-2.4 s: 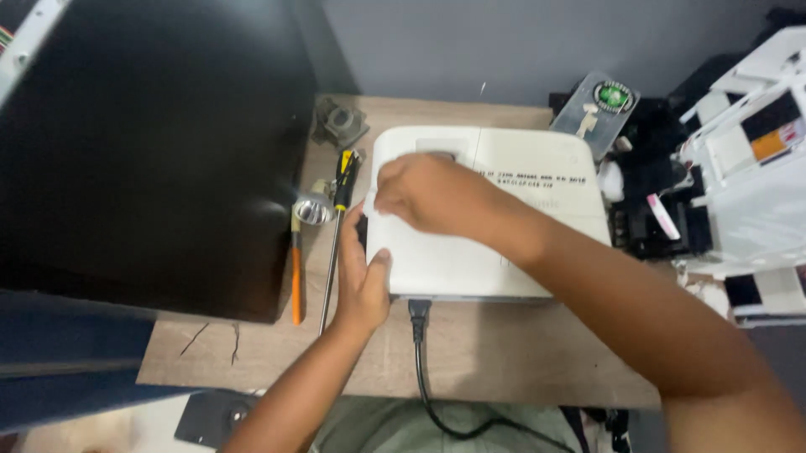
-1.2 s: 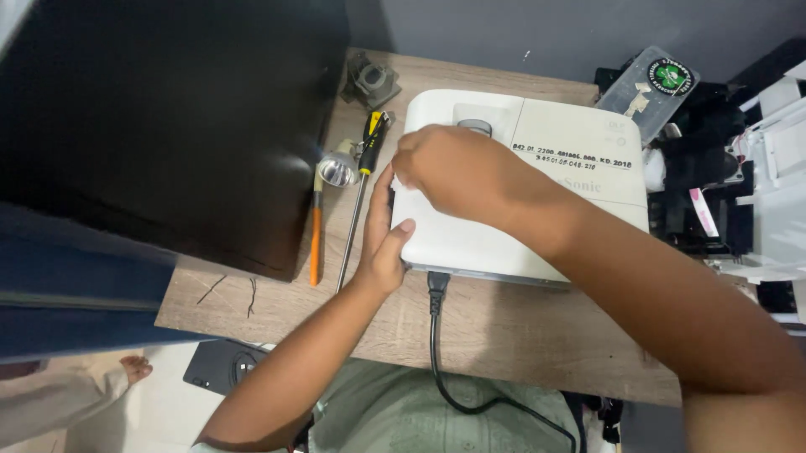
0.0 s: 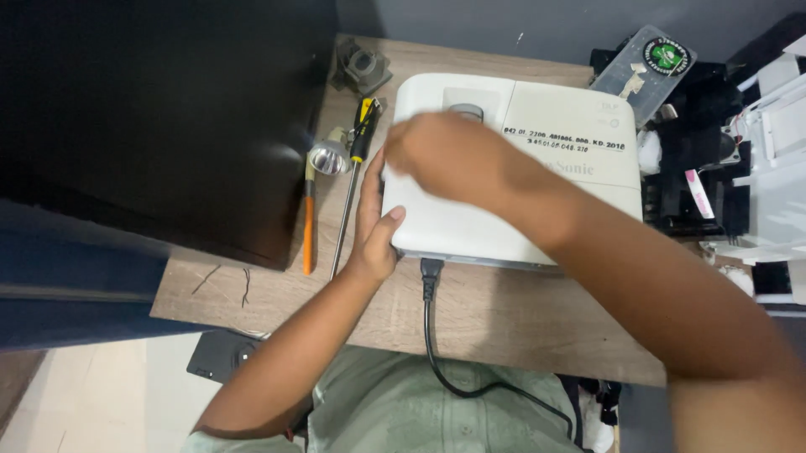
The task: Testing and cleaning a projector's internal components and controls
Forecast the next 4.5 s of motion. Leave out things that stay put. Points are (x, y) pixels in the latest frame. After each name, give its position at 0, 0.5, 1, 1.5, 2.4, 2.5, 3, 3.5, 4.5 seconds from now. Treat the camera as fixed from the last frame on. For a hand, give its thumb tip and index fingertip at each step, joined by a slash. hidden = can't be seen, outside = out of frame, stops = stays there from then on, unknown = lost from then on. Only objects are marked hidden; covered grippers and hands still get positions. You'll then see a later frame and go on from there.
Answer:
right hand: (403, 177)/(406, 182) (421, 130)/(403, 149) (402, 152)/(403, 157) (417, 136)/(408, 155) (413, 148)/(404, 164) (407, 143)/(404, 150) (401, 132)/(402, 143) (384, 122)/(390, 140) (403, 124)/(402, 143)

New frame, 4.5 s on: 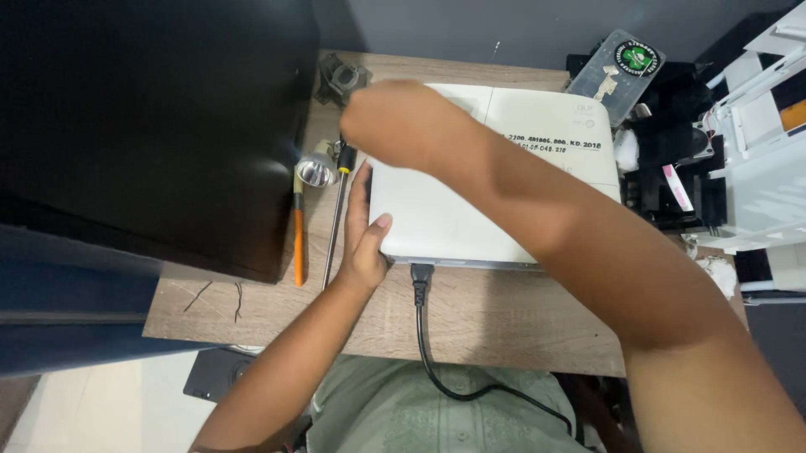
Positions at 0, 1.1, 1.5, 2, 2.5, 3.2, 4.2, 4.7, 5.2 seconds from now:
white tissue: hidden (369, 201) hidden hidden hidden hidden (445, 198) (439, 200) (437, 200)
yellow and black screwdriver: (344, 172) (344, 172) (344, 172) (344, 172) (344, 172) (344, 172) (344, 172) (346, 171) (349, 149)
orange-handled brush: (300, 232) (300, 232) (300, 232) (300, 232) (300, 232) (300, 232) (300, 232) (299, 221) (302, 199)
left hand: (386, 218)/(370, 162) (386, 217)/(369, 160) (383, 215)/(365, 152) (386, 215)/(370, 153) (384, 217)/(365, 152) (376, 226)/(342, 147) (385, 319)/(371, 319) (325, 246)/(325, 243) (324, 225)/(327, 224)
right hand: (388, 130)/(388, 148) (384, 187)/(384, 193) (390, 178)/(395, 181) (388, 185)/(392, 187) (391, 185)/(398, 190) (399, 195)/(402, 197) (463, 206)/(476, 214) (454, 211)/(467, 213) (455, 207)/(462, 210)

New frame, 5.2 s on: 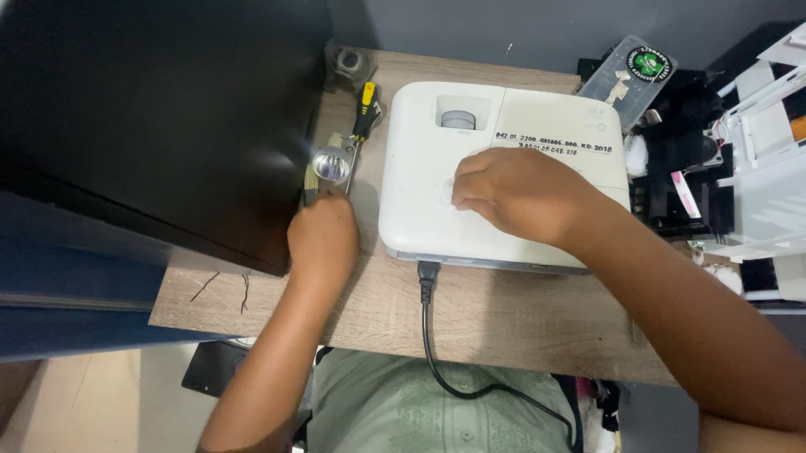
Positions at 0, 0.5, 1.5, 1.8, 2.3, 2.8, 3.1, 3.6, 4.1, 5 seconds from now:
white tissue: (448, 193) (446, 184) (413, 201) (412, 197) (422, 183) stops
yellow and black screwdriver: (359, 141) (363, 139) (372, 105) stops
orange-handled brush: (311, 189) (313, 180) (316, 223) stops
left hand: (331, 216)/(334, 216) (361, 183)/(347, 190) (249, 193)/(327, 82) (252, 191)/(331, 83) (264, 169)/(352, 84) (277, 164)/(362, 85) (274, 167)/(356, 93) (274, 163)/(349, 98) (276, 164)/(351, 101) (275, 152)/(353, 100)
right hand: (464, 201)/(471, 205) (453, 187)/(457, 190) (398, 211)/(409, 198) (406, 203)/(406, 190) (391, 219)/(397, 197) (395, 212)/(397, 215) (420, 234)/(419, 232) (386, 261)/(396, 229) (390, 253)/(403, 229) (379, 227)/(388, 197)

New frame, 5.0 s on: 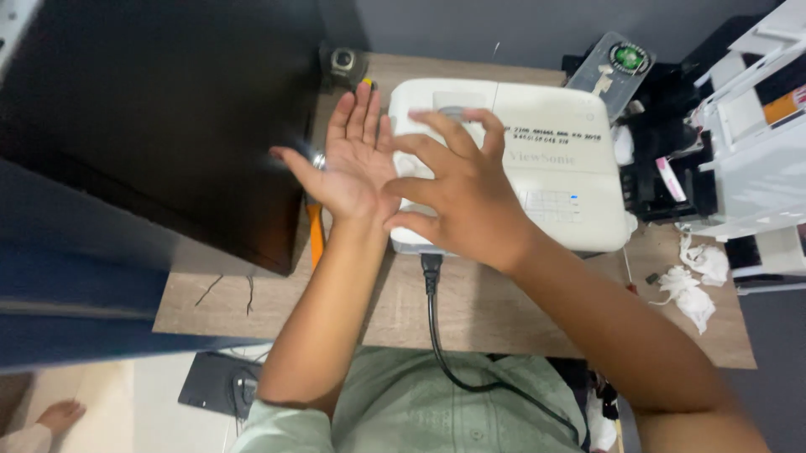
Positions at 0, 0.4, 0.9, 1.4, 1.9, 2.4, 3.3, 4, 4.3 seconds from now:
white tissue: (416, 164) (422, 185) (440, 150) (460, 111) (506, 130) (551, 147) (565, 80) (523, 91) (580, 128)
projector reflector bulb with wires: (319, 161) (319, 161) (319, 161) (319, 161) (335, 146) (348, 139) (509, 98) (499, 103) (491, 91)
left hand: (275, 150)/(349, 97) (419, 229)/(407, 183) (459, 257)/(447, 221) (443, 260)/(422, 233) (353, 180)/(336, 143) (358, 171)/(336, 126) (504, 126)/(517, 68) (501, 113)/(515, 73) (508, 119)/(507, 51)
right hand: (382, 219)/(389, 190) (428, 194)/(407, 180) (415, 181)/(387, 155) (430, 191)/(397, 172) (500, 205)/(473, 193) (545, 171)/(530, 145) (529, 122)/(522, 119) (513, 135)/(499, 128) (552, 123)/(545, 109)

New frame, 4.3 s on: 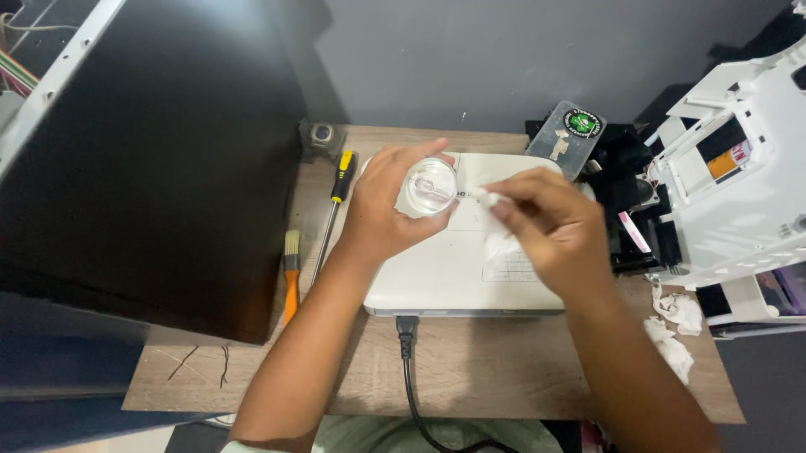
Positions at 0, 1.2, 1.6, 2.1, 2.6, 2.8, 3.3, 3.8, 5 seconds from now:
white tissue: (496, 226) (397, 125) (412, 113) (416, 115) (405, 126) (402, 140) (407, 149) (445, 118) (429, 161)
projector reflector bulb with wires: (431, 185) (390, 152) (376, 141) (395, 151) (385, 159) (383, 162) (392, 160) (392, 152) (404, 156)
left hand: (455, 202)/(445, 148) (413, 168)/(377, 122) (407, 166)/(365, 112) (415, 180)/(377, 133) (375, 171)/(390, 123) (381, 175)/(384, 144) (399, 172)/(383, 137) (419, 178)/(372, 136) (412, 175)/(395, 124)
right hand: (492, 207)/(483, 195) (413, 134)/(398, 131) (424, 124)/(409, 121) (429, 123)/(414, 123) (416, 135)/(404, 136) (413, 144)/(401, 150) (434, 156)/(413, 165) (456, 131)/(433, 127) (419, 149)/(419, 123)

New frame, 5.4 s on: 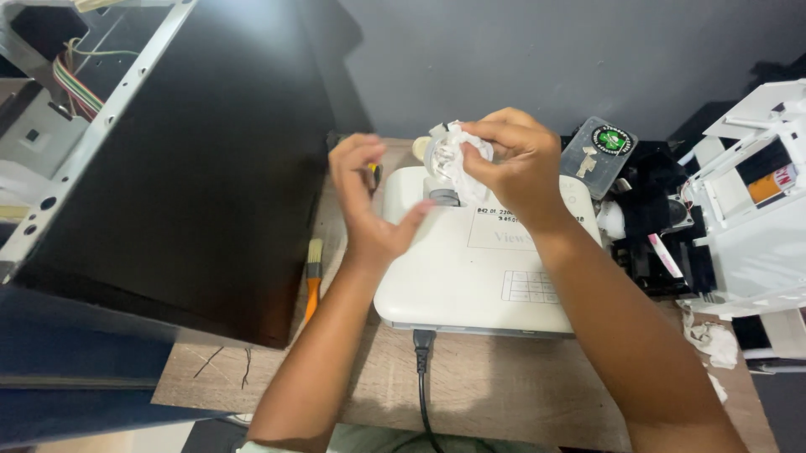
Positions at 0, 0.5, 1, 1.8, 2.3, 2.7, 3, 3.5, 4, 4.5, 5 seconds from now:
white tissue: (469, 167) (448, 172) (468, 145) (465, 164) (465, 171) (456, 160) (459, 158) (462, 171) (444, 185) (450, 182) (444, 190)
projector reflector bulb with wires: (442, 155) (420, 166) (416, 155) (416, 157) (413, 165) (404, 160) stops
left hand: (436, 200)/(386, 152) (402, 154)/(422, 165) (403, 160)/(405, 139) (407, 160)/(409, 142) (387, 151)/(410, 155) (374, 150)/(402, 155) (375, 151)/(404, 155) (373, 151)/(403, 155) (379, 151)/(397, 150) (388, 152)/(402, 154) (385, 151)/(402, 154)
right hand: (462, 148)/(463, 126) (455, 156)/(443, 146) (472, 134)/(474, 120) (454, 148)/(453, 137) (455, 152)/(456, 142) (453, 159)/(447, 154) (455, 161)/(455, 156) (455, 173)/(457, 168) (431, 189)/(431, 176) (430, 183)/(426, 172) (428, 183)/(422, 178)

